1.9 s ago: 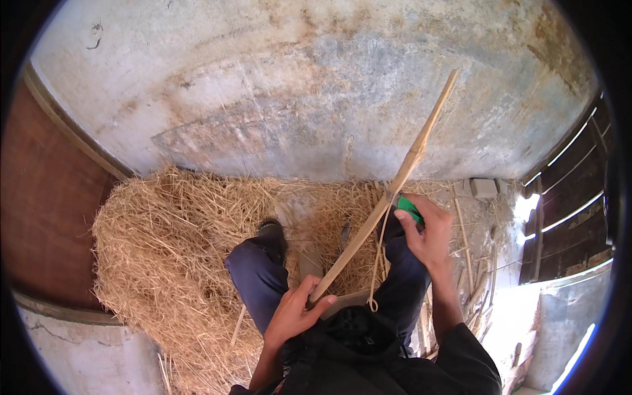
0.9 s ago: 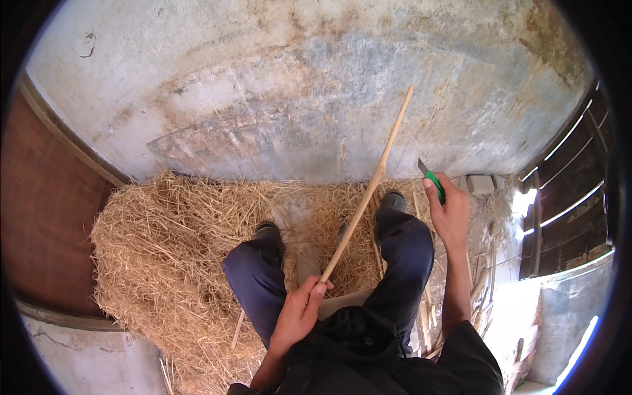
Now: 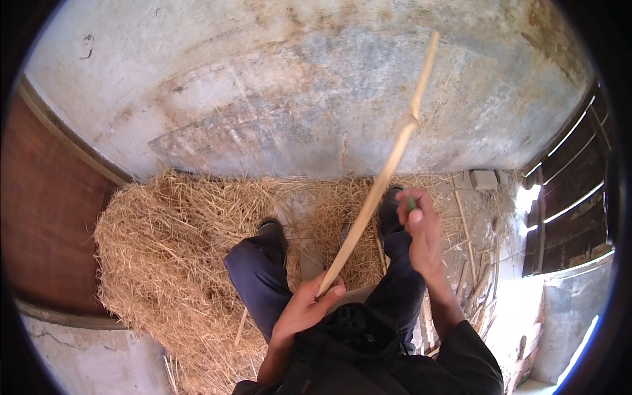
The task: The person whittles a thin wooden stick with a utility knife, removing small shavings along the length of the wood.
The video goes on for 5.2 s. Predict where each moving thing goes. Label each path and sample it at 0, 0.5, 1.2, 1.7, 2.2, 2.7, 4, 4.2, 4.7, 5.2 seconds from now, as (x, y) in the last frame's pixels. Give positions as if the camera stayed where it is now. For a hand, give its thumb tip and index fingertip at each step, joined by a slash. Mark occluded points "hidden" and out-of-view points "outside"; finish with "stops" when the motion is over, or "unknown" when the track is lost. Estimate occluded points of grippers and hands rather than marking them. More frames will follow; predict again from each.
long bamboo stick: (392, 163) (383, 152) (378, 150) (380, 149) (384, 152) (382, 168) (383, 197) (385, 192) (381, 183) (387, 188)
green utility knife: (411, 204) (355, 265) (351, 263) (353, 261) (358, 254) (383, 220) (409, 195) (411, 201) (389, 231) (393, 216)
left hand: (341, 287)/(342, 289) (360, 277)/(346, 265) (349, 269)/(340, 265) (339, 264)/(337, 267) (337, 265)/(335, 269) (331, 278)/(328, 280) (321, 293)/(318, 294) (329, 295)/(328, 292) (342, 264)/(352, 252) (344, 270)/(341, 249)
right hand: (398, 211)/(400, 205) (353, 273)/(357, 256) (351, 270)/(355, 255) (349, 267)/(359, 254) (353, 260)/(365, 247) (374, 225)/(383, 216) (394, 196)/(397, 185) (384, 200)/(383, 197) (368, 232)/(373, 220) (381, 228)/(393, 211)

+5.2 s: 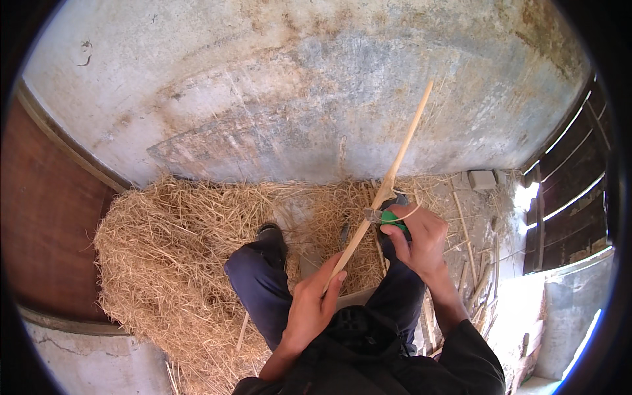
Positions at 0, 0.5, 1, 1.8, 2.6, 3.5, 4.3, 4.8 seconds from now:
long bamboo stick: (383, 192) (376, 195) (369, 194) (380, 189) (379, 164) (374, 144) (375, 143) (347, 145)
green utility knife: (389, 218) (384, 218) (381, 212) (390, 220) (383, 235) (348, 264) (349, 264) (377, 252)
left hand: (342, 273)/(339, 253) (337, 276)/(333, 258) (334, 277)/(331, 261) (334, 281)/(346, 273) (347, 287)/(346, 284) (339, 267)/(339, 268) (337, 267)/(340, 274) (326, 264)/(338, 281)
right hand: (378, 230)/(390, 214) (375, 227)/(387, 213) (375, 218)/(383, 207) (367, 221)/(368, 220) (373, 242)/(380, 228) (349, 272)/(350, 254) (350, 271)/(352, 254) (366, 265)/(369, 246)

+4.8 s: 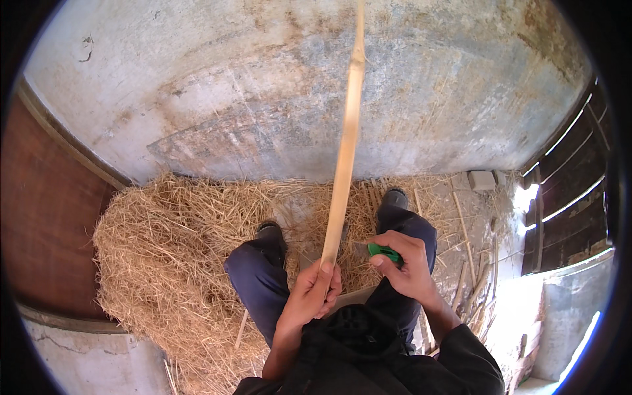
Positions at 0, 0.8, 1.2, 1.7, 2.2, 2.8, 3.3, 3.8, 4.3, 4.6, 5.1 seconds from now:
long bamboo stick: (349, 143) (357, 144) (358, 142) (360, 144) (362, 147) (377, 163) (374, 167) (381, 165) (381, 171) (381, 174) (377, 196)
green utility knife: (378, 251) (353, 267) (353, 264) (354, 263) (355, 264) (382, 227) (379, 230) (379, 229) (378, 236) (377, 238) (399, 212)
left hand: (327, 262)/(339, 279) (351, 273)/(340, 267) (344, 267)/(337, 265) (342, 268)/(337, 267) (342, 271)/(338, 268) (337, 285)/(337, 280) (348, 272)/(343, 260) (343, 268)/(340, 266) (337, 275)/(332, 278) (336, 279)/(331, 282) (335, 293)/(329, 296)
right hand: (367, 263)/(370, 244) (354, 274)/(354, 256) (351, 273)/(355, 256) (352, 271)/(357, 255) (352, 270)/(357, 254) (378, 233)/(383, 218) (372, 237)/(379, 222) (374, 236)/(380, 221) (375, 241)/(379, 227) (378, 244)/(379, 229) (393, 215)/(399, 206)

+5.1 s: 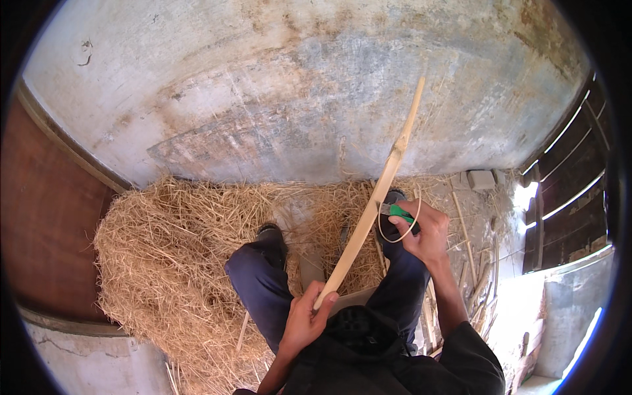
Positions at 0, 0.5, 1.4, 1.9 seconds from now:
long bamboo stick: (377, 197) (377, 208) (353, 199) (374, 201)
green utility knife: (399, 212) (414, 190) (389, 229) (384, 221)
left hand: (336, 293)/(330, 296) (332, 302)/(326, 303) (324, 283)/(330, 289) (337, 283)/(345, 283)
right hand: (393, 216)/(398, 207) (406, 193)/(411, 184) (371, 230)/(369, 222) (360, 228)/(357, 214)

